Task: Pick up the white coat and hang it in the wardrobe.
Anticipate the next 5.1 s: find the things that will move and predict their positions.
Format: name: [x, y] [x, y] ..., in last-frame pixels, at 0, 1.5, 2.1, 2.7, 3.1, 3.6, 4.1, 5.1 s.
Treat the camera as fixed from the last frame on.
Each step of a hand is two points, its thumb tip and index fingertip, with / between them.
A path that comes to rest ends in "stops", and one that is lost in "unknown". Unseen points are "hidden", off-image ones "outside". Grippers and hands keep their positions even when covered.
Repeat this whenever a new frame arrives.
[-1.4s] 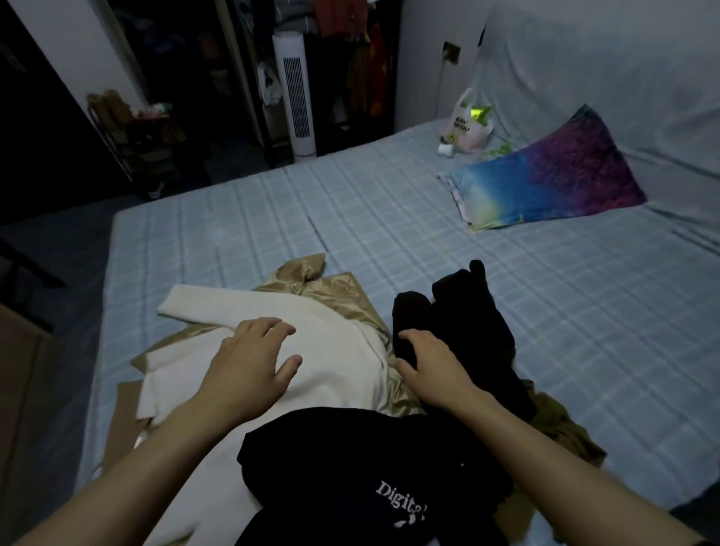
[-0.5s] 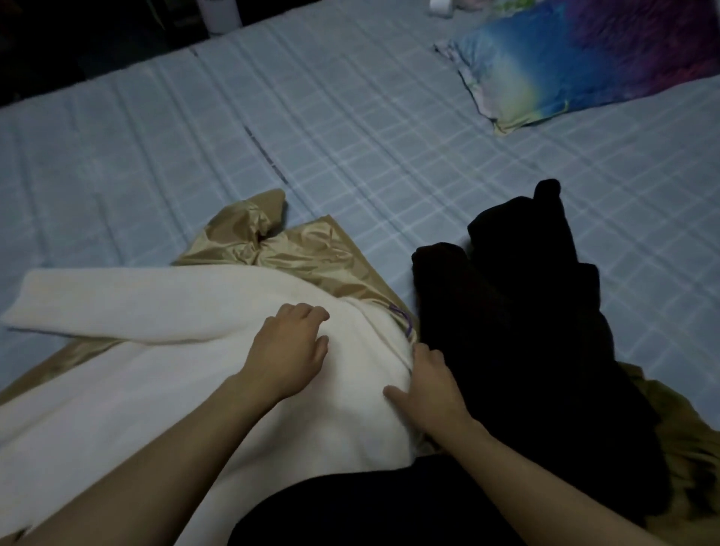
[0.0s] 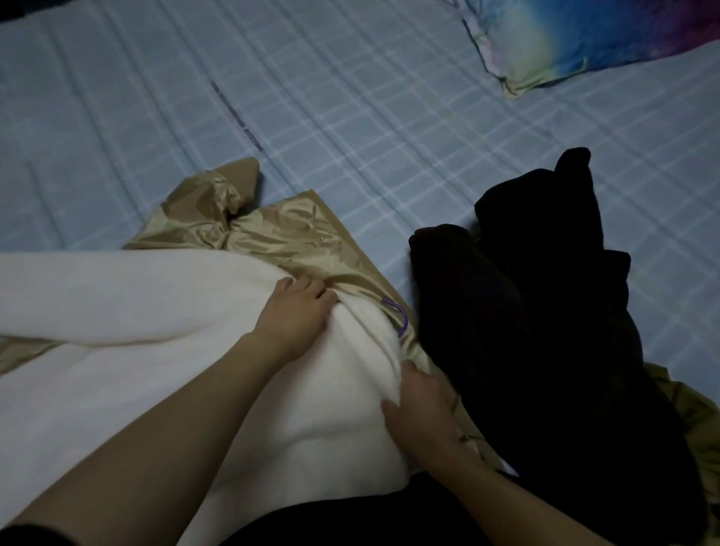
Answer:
white coat on purple hanger: [225, 388] [196, 398] [122, 388] hidden hidden hidden hidden hidden
left hand: [319, 316]/[328, 301] [210, 314]/[219, 305] unknown
right hand: [385, 390]/[400, 367] [360, 407]/[368, 402] outside/[196, 529] unknown

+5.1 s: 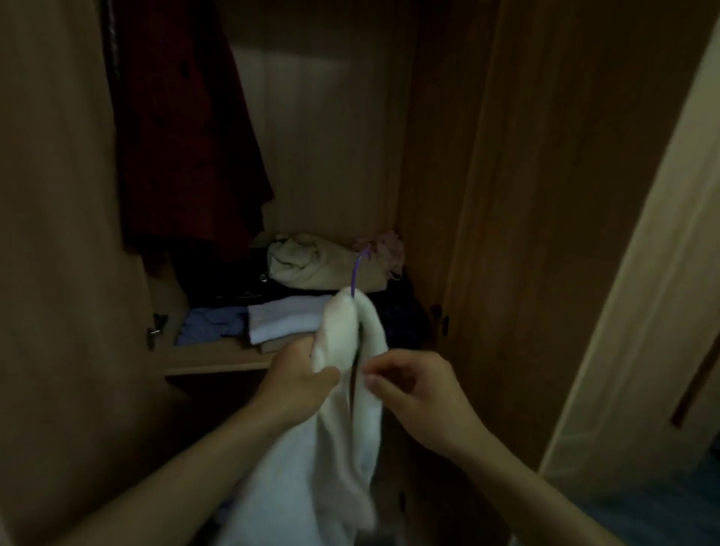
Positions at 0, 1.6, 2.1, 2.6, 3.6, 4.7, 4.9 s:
white coat on purple hanger: [315, 450] [220, 286] [263, 252] [305, 190] [244, 126] [167, 50] [165, 59]
left hand: [339, 370]/[341, 351] [130, 238]/[148, 200] unknown
right hand: [367, 376]/[358, 364] [301, 230]/[297, 212] [327, 203]/[328, 184] [347, 155]/[349, 140] [285, 85]/[287, 76] outside outside

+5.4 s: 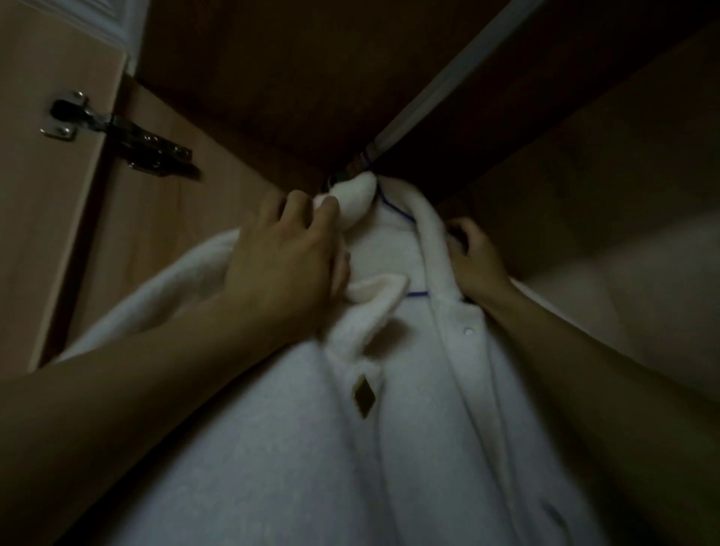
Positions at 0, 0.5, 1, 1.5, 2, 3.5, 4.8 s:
white coat on purple hanger: [377, 417] [382, 441] outside outside outside outside hidden
left hand: [349, 248]/[329, 207] [353, 331]/[345, 263] outside outside outside unknown
right hand: [442, 237]/[442, 227] [457, 350]/[463, 297] [581, 544]/[557, 452] outside/[575, 545] outside unknown

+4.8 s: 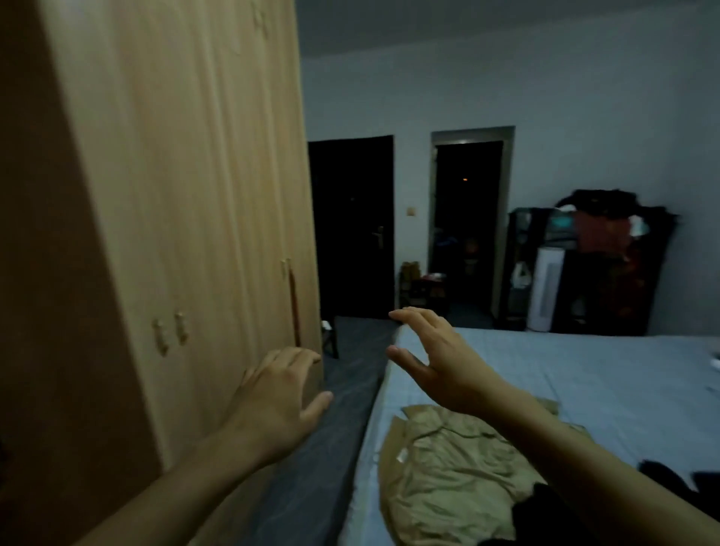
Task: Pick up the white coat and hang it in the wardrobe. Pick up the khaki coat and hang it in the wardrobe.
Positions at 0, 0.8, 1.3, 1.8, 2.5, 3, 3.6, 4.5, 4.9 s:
khaki coat on pink hanger: [461, 473] [461, 473] [461, 473] [461, 473] [461, 473] [461, 473] [461, 469] [463, 379] [481, 325]
left hand: [339, 388]/[325, 352] [502, 368]/[490, 344] [457, 366]/[444, 354] [448, 392]/[427, 394] [406, 424]/[396, 434] [405, 473]/[395, 472] [406, 480]/[405, 466] [429, 340]/[428, 330] [435, 264]/[440, 249]
right hand: [388, 345]/[391, 307] [600, 375]/[603, 349] [537, 380]/[535, 359] [499, 388]/[494, 381] [430, 410]/[426, 404] [413, 432]/[406, 431] [419, 440]/[412, 438] [484, 339]/[484, 338] [519, 282]/[519, 277]

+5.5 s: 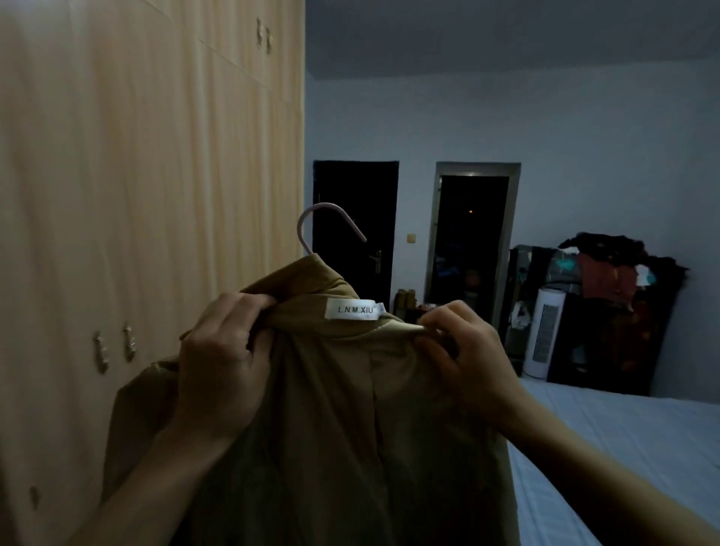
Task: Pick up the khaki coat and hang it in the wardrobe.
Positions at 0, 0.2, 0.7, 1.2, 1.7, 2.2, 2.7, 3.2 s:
khaki coat on pink hanger: [332, 439] [295, 481] [332, 500] [385, 484] [367, 503] [373, 498] [373, 519] [367, 521]
left hand: [260, 323]/[270, 302] [224, 359]/[236, 335] [241, 357]/[229, 358] [210, 385]/[210, 379] [291, 391]/[294, 386] [216, 376]/[230, 365] [123, 459]/[139, 444] [162, 466]/[176, 441]
right hand: [420, 340]/[417, 329] [385, 367]/[386, 366] [440, 359]/[444, 358] [482, 353]/[482, 351] [505, 360]/[490, 353] [478, 366]/[479, 364] [511, 371]/[483, 356] [470, 378]/[472, 376]

